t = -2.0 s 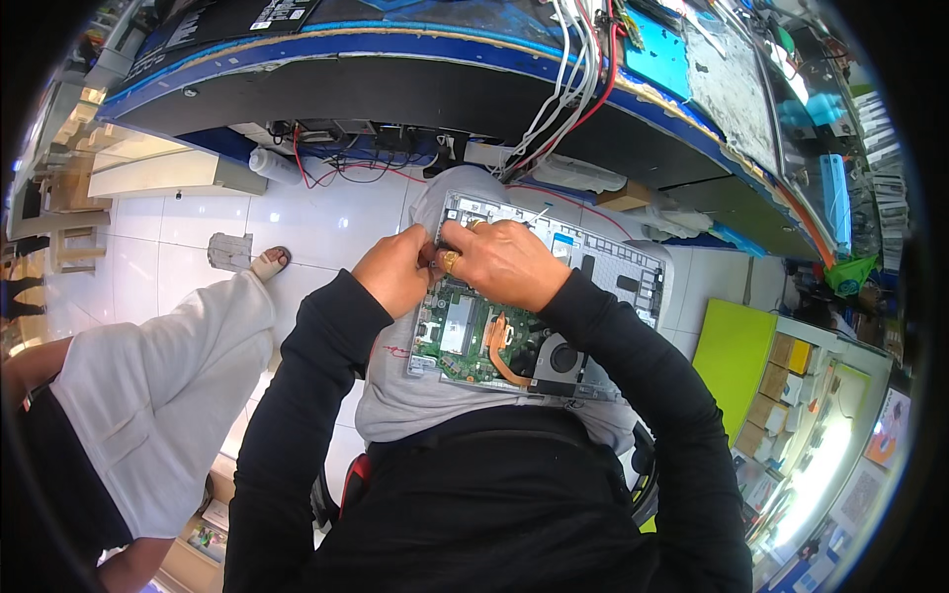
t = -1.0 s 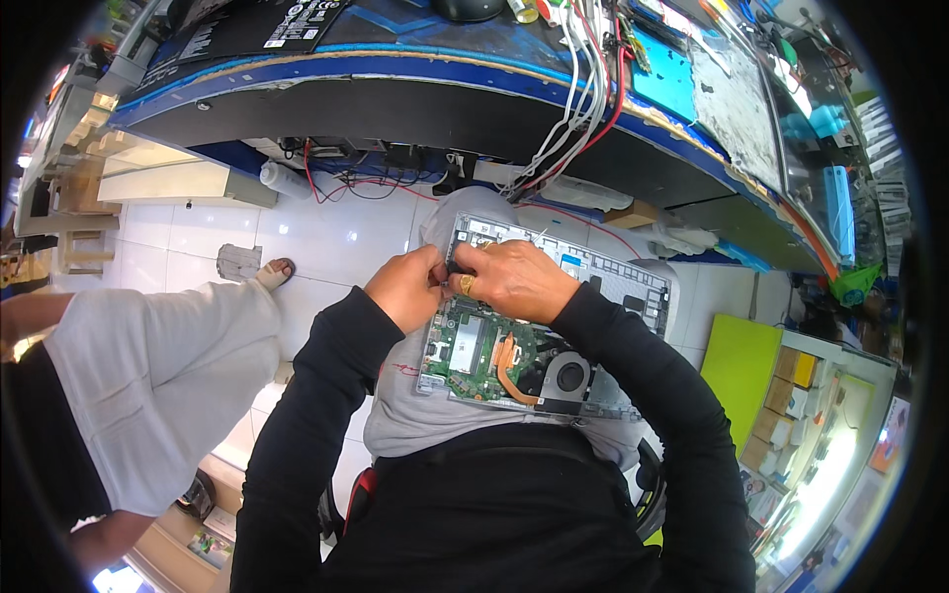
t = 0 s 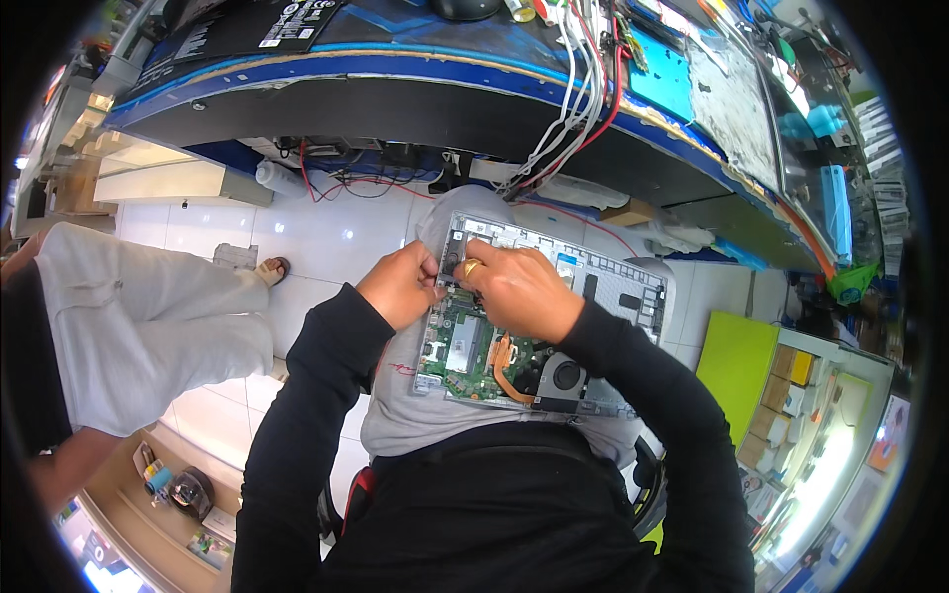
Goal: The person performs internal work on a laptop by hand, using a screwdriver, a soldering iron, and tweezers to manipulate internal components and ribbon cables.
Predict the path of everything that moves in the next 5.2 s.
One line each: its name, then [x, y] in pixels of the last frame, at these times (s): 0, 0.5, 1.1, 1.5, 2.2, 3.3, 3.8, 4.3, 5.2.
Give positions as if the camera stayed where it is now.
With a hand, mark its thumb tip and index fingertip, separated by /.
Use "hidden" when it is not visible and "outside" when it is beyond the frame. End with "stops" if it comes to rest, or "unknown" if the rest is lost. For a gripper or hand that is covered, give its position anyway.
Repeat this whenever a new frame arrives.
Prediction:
left hand: [439, 292]/[428, 276] [440, 286]/[433, 270] [439, 286]/[433, 272] [441, 284]/[433, 272] [444, 278]/[435, 269] [426, 224]/[414, 235] [427, 222]/[416, 237] [445, 227]/[431, 239] [418, 355]/[404, 342]
right hand: [483, 291]/[476, 284] [475, 299]/[462, 291] [477, 300]/[466, 293] [476, 306]/[467, 299] [471, 304]/[464, 292] [642, 350]/[639, 350] [644, 351]/[639, 353] [642, 356]/[645, 354] [643, 364]/[645, 357]

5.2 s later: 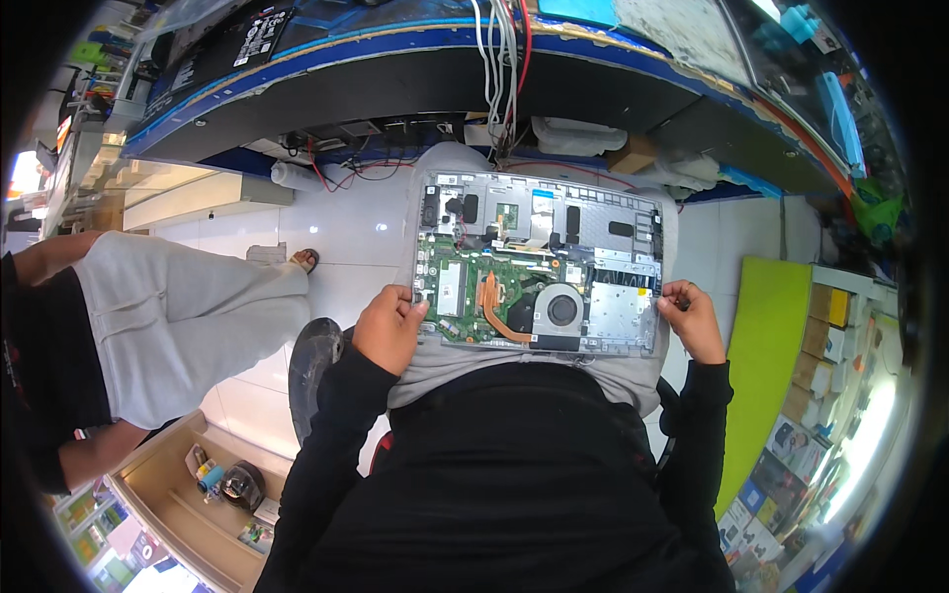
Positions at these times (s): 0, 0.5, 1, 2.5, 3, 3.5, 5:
purple and black screwdriver: [681, 301] [679, 300] [677, 302] [739, 171] outside outside hidden
left hand: [423, 308]/[410, 298] [418, 309]/[406, 296] [513, 297]/[522, 267] [480, 253]/[470, 205] [453, 230]/[435, 191] [446, 217]/[430, 184] [406, 200]/[402, 197]
right hand: [659, 303]/[661, 297] [657, 301]/[659, 293] [654, 301]/[657, 293] [727, 167]/[733, 148] outside outside [667, 293]/[668, 284]

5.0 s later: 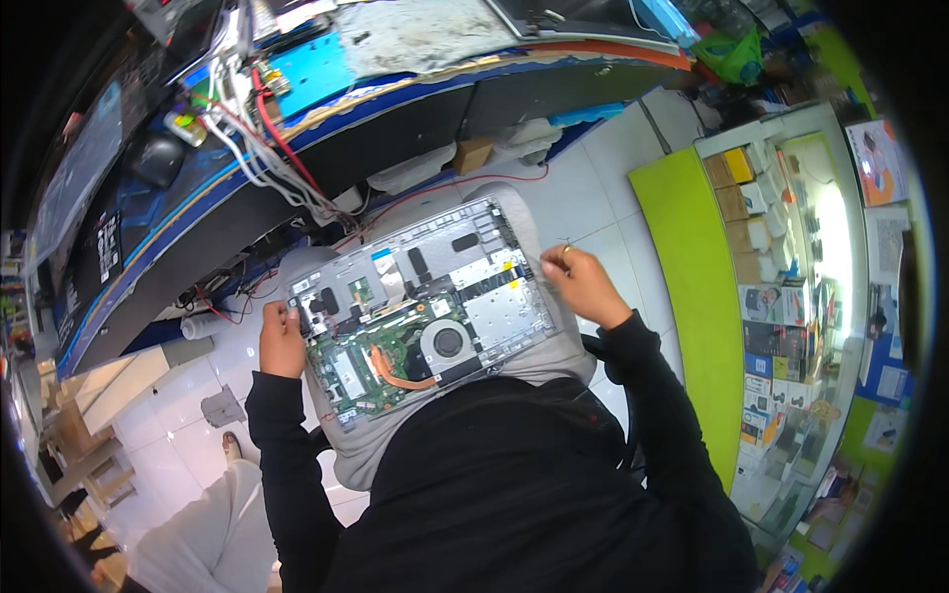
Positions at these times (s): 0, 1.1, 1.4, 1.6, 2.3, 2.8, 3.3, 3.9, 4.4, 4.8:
right hand: [547, 268]/[545, 259] [532, 293]/[530, 283] [533, 292]/[532, 282] [534, 293]/[533, 283] [540, 292]/[540, 282] stops

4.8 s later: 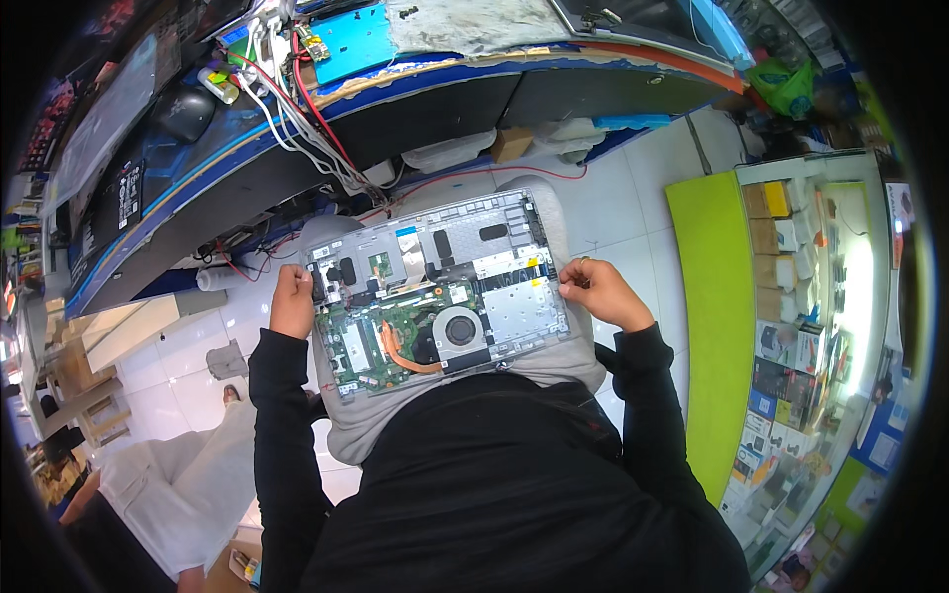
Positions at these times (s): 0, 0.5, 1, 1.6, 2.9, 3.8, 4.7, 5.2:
open laptop chassis with motherboard: [436, 294] [436, 294] [438, 293] [441, 291] [448, 292] [459, 282] [470, 277] [462, 277]
small port circuit board: [314, 44] [314, 44] [314, 44] [314, 44] hidden [590, 254] [576, 254] [573, 255]
left hand: [306, 274]/[302, 276] [307, 275]/[304, 277] [314, 275]/[312, 276] [320, 273]/[315, 273] [326, 265]/[322, 268] [523, 287]/[528, 258] [528, 251]/[542, 219] [525, 248]/[531, 211]
right hand: [561, 291]/[562, 284] [562, 291]/[562, 283] [563, 291]/[565, 283] [566, 289]/[568, 282] [364, 20]/[375, 16] [588, 266]/[590, 267] [581, 270]/[579, 266] [581, 271]/[579, 265]

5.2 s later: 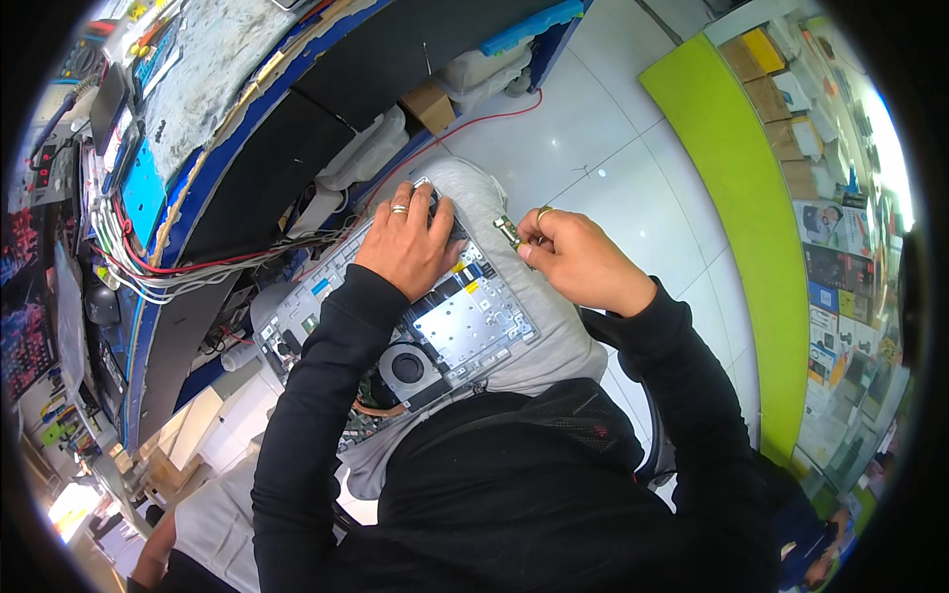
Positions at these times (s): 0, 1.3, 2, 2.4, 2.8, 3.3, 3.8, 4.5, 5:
open laptop chassis with motherboard: [396, 308] [385, 328] [383, 330] [381, 313] [380, 304] stops
small port circuit board: [509, 233] [288, 181] [126, 215] stops
left hand: [457, 243]/[443, 199] [441, 298]/[422, 268] [438, 299]/[427, 278] [459, 282]/[455, 252] [462, 283]/[458, 251] [462, 284]/[459, 252] [462, 286]/[460, 255] [464, 283]/[459, 249] [467, 281]/[458, 248]
right hand: [525, 250]/[524, 240] [299, 208]/[286, 183] [273, 160]/[280, 147] [492, 286]/[491, 261] [489, 304]/[491, 272] [498, 305]/[496, 271] [469, 319]/[483, 273] [477, 306]/[489, 271] [471, 303]/[490, 269]

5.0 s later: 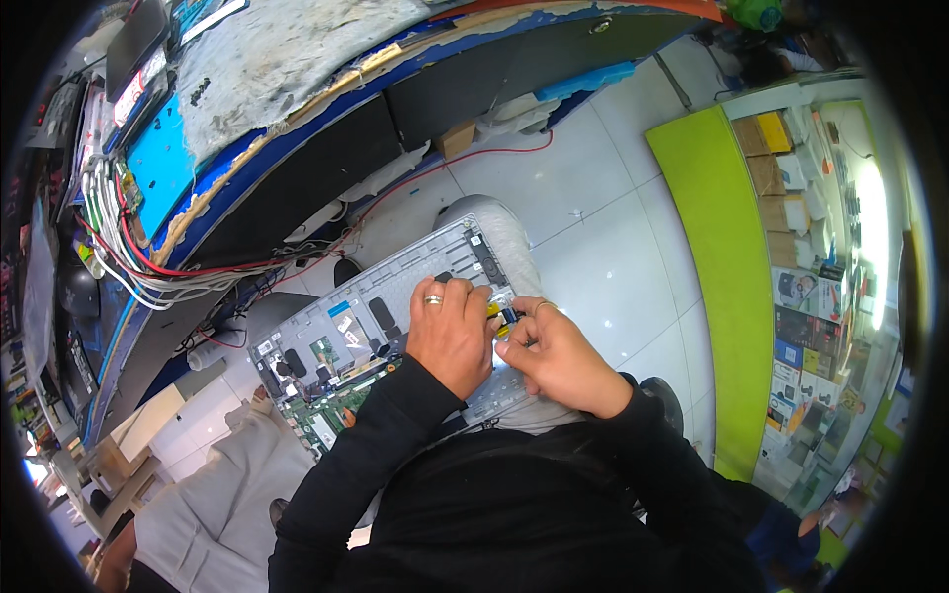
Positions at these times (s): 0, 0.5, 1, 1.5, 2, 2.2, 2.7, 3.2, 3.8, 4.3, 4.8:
open laptop chassis with motherboard: [394, 339] [394, 336] [408, 330] [394, 353] [406, 344] [400, 351] [417, 341] [399, 365] [410, 347] [421, 339] [417, 342]
purple and black screwdriver: hidden hidden hidden hidden hidden hidden hidden hidden [565, 277] [547, 323] [554, 282]
left hand: [491, 324]/[489, 291] [495, 322]/[489, 289] [490, 324]/[491, 287] [494, 317]/[497, 281] [527, 294]/[528, 271] [521, 279]/[524, 243] [525, 284]/[530, 275] [506, 276]/[506, 254] [472, 314]/[486, 307] stops
right hand: [499, 348]/[512, 314] [519, 332]/[517, 309] [509, 344]/[495, 332] [513, 298]/[509, 266] [180, 307]/[152, 290] [122, 298]/[107, 294] [91, 231]/[98, 222] [57, 319]/[56, 291] [556, 284]/[560, 267] [533, 328]/[541, 311] [544, 288]/[547, 280]

